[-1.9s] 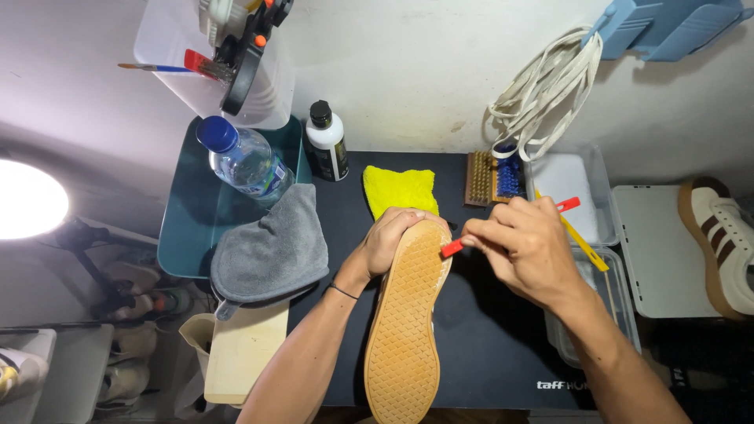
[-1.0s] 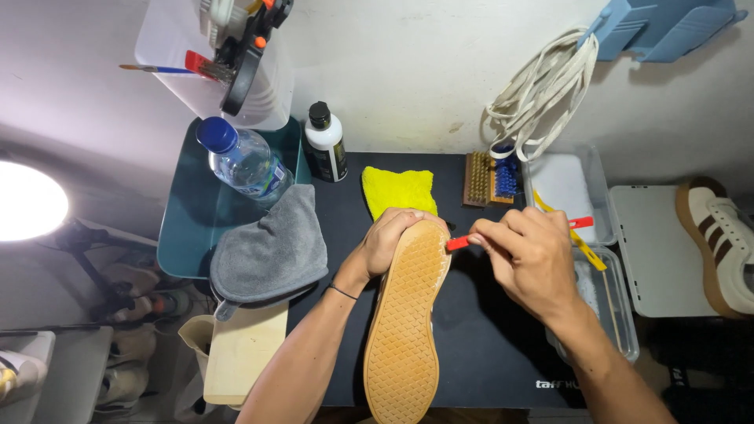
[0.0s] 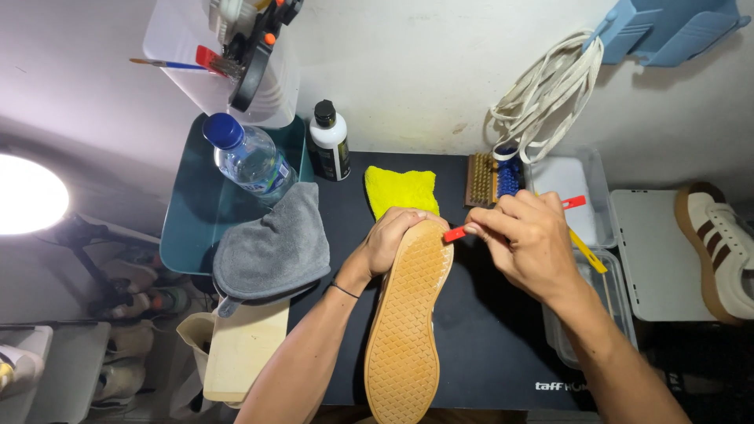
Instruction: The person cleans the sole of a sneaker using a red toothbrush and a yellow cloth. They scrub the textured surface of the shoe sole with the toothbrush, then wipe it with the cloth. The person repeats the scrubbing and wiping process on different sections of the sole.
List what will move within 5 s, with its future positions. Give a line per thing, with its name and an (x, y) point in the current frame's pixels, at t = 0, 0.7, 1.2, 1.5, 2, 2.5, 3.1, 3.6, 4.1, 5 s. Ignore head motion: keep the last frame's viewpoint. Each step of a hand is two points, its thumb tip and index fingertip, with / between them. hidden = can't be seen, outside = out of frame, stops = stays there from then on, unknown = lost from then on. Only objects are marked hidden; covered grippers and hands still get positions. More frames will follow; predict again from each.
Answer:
red toothbrush: (514, 219) (517, 235) (519, 245) (511, 234) (509, 220) (517, 224) (509, 232) (507, 215) (510, 215) (521, 234)
right hand: (471, 225)/(468, 222) (473, 235)/(472, 234) (474, 242)/(475, 241) (468, 239)/(467, 238) (467, 227)/(463, 225) (471, 230)/(470, 227) (465, 238)/(464, 235) (463, 222)/(462, 217) (468, 220)/(466, 214) (477, 235)/(476, 234)

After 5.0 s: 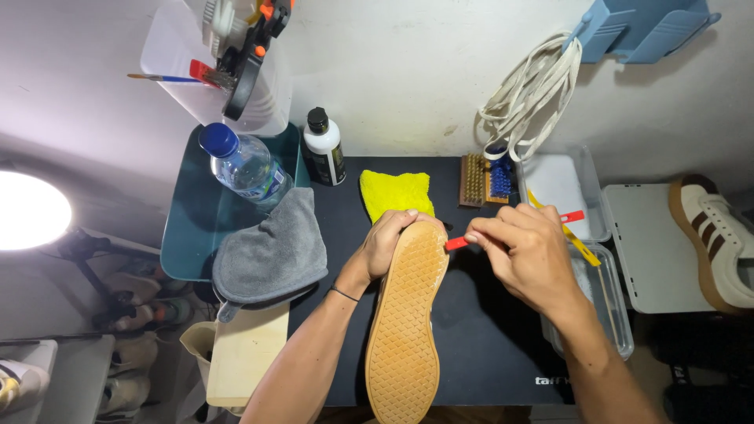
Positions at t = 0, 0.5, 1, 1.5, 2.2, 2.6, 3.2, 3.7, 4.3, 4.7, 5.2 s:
red toothbrush: (514, 231) (508, 261) (501, 265) (500, 259) (501, 231) (497, 238) (504, 239) (500, 244) (492, 250) (501, 242) (503, 244)
right hand: (470, 233)/(470, 232) (465, 265)/(465, 266) (456, 271)/(459, 274) (455, 265)/(456, 266) (455, 241)/(459, 238) (452, 248)/(462, 247) (458, 248)/(471, 249) (456, 255)/(471, 253) (453, 267)/(468, 267) (457, 255)/(472, 255) (456, 256)/(473, 256)

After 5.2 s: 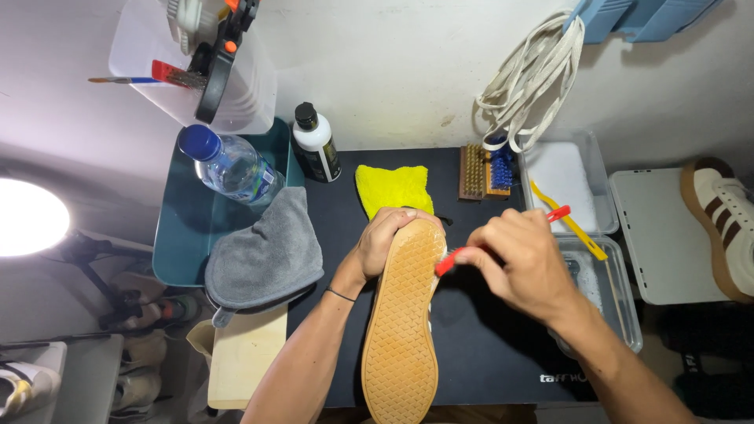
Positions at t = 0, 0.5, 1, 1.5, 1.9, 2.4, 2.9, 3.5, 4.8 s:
red toothbrush: (502, 240) (502, 240) (500, 241) (498, 243) (512, 224) (521, 228) (585, 192) (605, 221) (591, 222)
yellow cloth: (394, 188) (394, 188) (394, 188) (394, 188) (394, 188) (394, 188) (394, 188) (394, 188) (420, 217)
left hand: (411, 211)/(446, 226) (411, 210)/(446, 225) (411, 210)/(447, 226) (412, 211)/(448, 227) (413, 211)/(448, 226) (413, 210)/(449, 226) (411, 211)/(449, 228) (400, 213)/(439, 229) (399, 207)/(409, 224)
right hand: (453, 254)/(471, 253) (454, 255)/(470, 254) (451, 256)/(468, 255) (452, 260)/(470, 259) (463, 235)/(480, 236) (469, 233)/(484, 232) (589, 198)/(583, 193) (531, 205)/(537, 203) (414, 238)/(412, 216)

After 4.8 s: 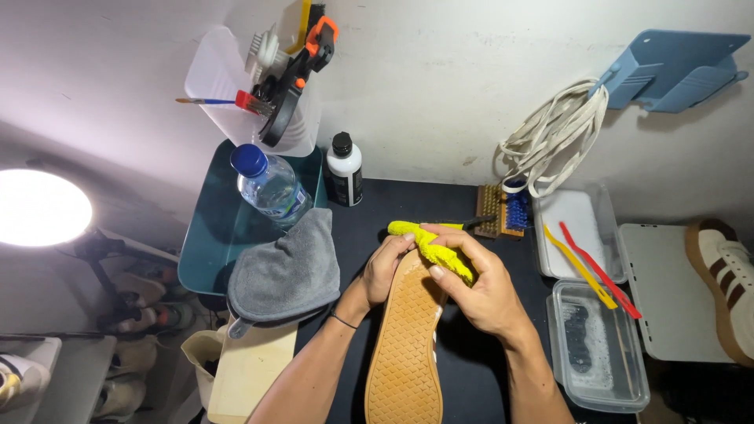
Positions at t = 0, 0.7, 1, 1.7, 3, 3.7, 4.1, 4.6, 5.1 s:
yellow cloth: (436, 249) (447, 250) (454, 259) (463, 276) (463, 314) (463, 273) (457, 284) (459, 292) (448, 252)
left hand: (414, 237)/(422, 254) (426, 235)/(447, 255) (413, 238)/(447, 260) (415, 239)/(447, 265) (418, 236)/(450, 265) (404, 233)/(442, 254) (407, 232)/(442, 254) (407, 233)/(441, 253) (412, 234)/(437, 261)
right hand: (431, 268)/(429, 247) (442, 262)/(436, 253) (451, 275)/(447, 260) (464, 281)/(454, 277) (454, 332)/(442, 329) (459, 274)/(451, 262) (463, 262)/(451, 240) (462, 274)/(462, 260) (443, 264)/(437, 224)

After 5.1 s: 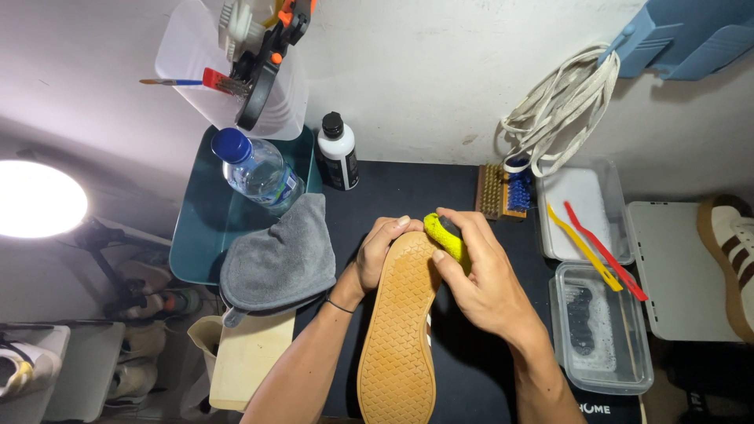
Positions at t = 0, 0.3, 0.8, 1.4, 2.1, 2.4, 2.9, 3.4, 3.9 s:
yellow cloth: (447, 239) (444, 241) (451, 244) (457, 269) (456, 253) (463, 264) (463, 289) (467, 310) (469, 329)
right hand: (442, 252)/(435, 211) (430, 248)/(425, 234) (444, 252)/(438, 245) (446, 295)/(438, 289) (453, 235)/(452, 227) (438, 241)/(437, 240) (448, 255)/(449, 260) (444, 287)/(451, 293) (433, 318)/(440, 320)

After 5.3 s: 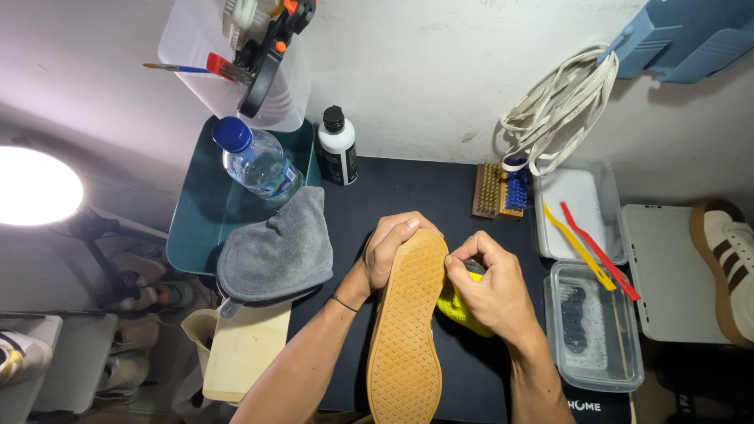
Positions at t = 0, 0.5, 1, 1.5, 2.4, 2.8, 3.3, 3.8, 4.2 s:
yellow cloth: (462, 302) (457, 294) (461, 298) (457, 294) (461, 292) (465, 305) (445, 280) (422, 252) (456, 281)
right hand: (451, 259)/(455, 262) (445, 243)/(448, 246) (456, 250)/(457, 247) (447, 248)/(451, 247) (446, 238)/(447, 237) (450, 257)/(453, 254) (431, 228)/(427, 227) (422, 265)/(413, 260) (458, 246)/(455, 238)

